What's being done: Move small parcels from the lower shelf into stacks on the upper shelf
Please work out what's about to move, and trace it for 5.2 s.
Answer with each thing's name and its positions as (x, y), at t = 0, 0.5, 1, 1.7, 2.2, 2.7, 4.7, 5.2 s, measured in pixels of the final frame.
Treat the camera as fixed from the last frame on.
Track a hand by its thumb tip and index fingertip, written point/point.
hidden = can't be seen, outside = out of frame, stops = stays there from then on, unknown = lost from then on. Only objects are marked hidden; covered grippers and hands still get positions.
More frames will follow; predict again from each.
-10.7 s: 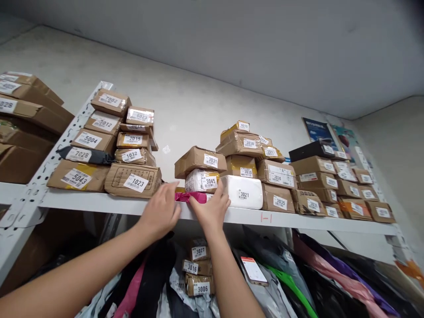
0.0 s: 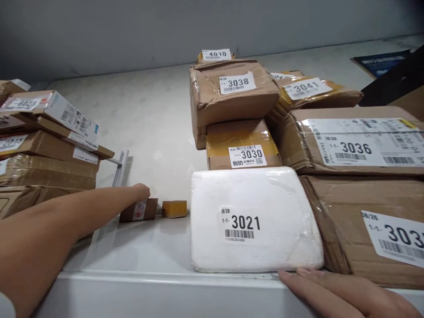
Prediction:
brown box 4013 with red and white tape: (139, 209) (125, 214) (92, 226) (50, 181) outside (37, 234) hidden hidden

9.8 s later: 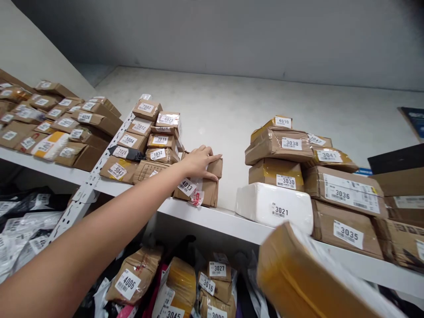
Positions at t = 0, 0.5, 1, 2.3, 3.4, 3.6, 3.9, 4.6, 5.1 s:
yellow-taped box 3045: (176, 290) (176, 290) (176, 290) (177, 297) (179, 275) (179, 275) (179, 275) (179, 275) (180, 295)
taped brown parcel 4006: (134, 276) (134, 276) (136, 276) (200, 103) (208, 140) (210, 144) (206, 146) (203, 145) (203, 145)
small yellow-taped box 3043: hidden (217, 142) (209, 148) (209, 148) (236, 121) (226, 125) (206, 126) stops
left hand: (218, 180)/(222, 156) (211, 183)/(205, 157) (132, 285)/(134, 254) (200, 116)/(181, 85) (216, 146)/(203, 129) (220, 151)/(204, 133) (213, 154)/(192, 132) (209, 194)/(217, 173) (167, 312)/(179, 289)

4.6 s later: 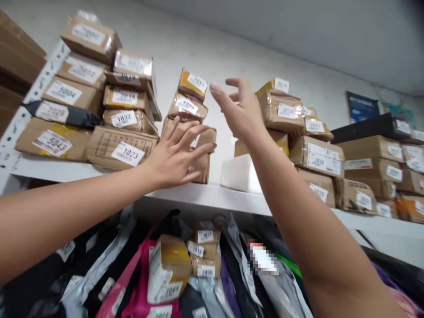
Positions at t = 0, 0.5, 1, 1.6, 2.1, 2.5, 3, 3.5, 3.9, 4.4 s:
pink plastic mailer 1021: (146, 292) (146, 292) (146, 292) (163, 282) (194, 227) (218, 184) (248, 131) (254, 142) (252, 153) (243, 154)
yellow-taped box 3045: (169, 268) (172, 273) (315, 259) (234, 171) (230, 176) (234, 178) (238, 178) stops
yellow-taped box 3030: (278, 143) (278, 143) (278, 143) (278, 143) (278, 143) (278, 143) (278, 143) (278, 143) (256, 137) (271, 135)
left hand: (201, 168)/(209, 143) (160, 295)/(170, 270) outside/(163, 300) outside/(168, 287) unknown
right hand: (210, 92)/(223, 86) (160, 293)/(187, 260) (270, 281)/(365, 269) (218, 176)/(250, 157) (218, 189)/(237, 171) (230, 193)/(241, 180) (230, 195)/(239, 181) (270, 157)/(283, 148) (241, 146)/(282, 134) (257, 140)/(312, 128)

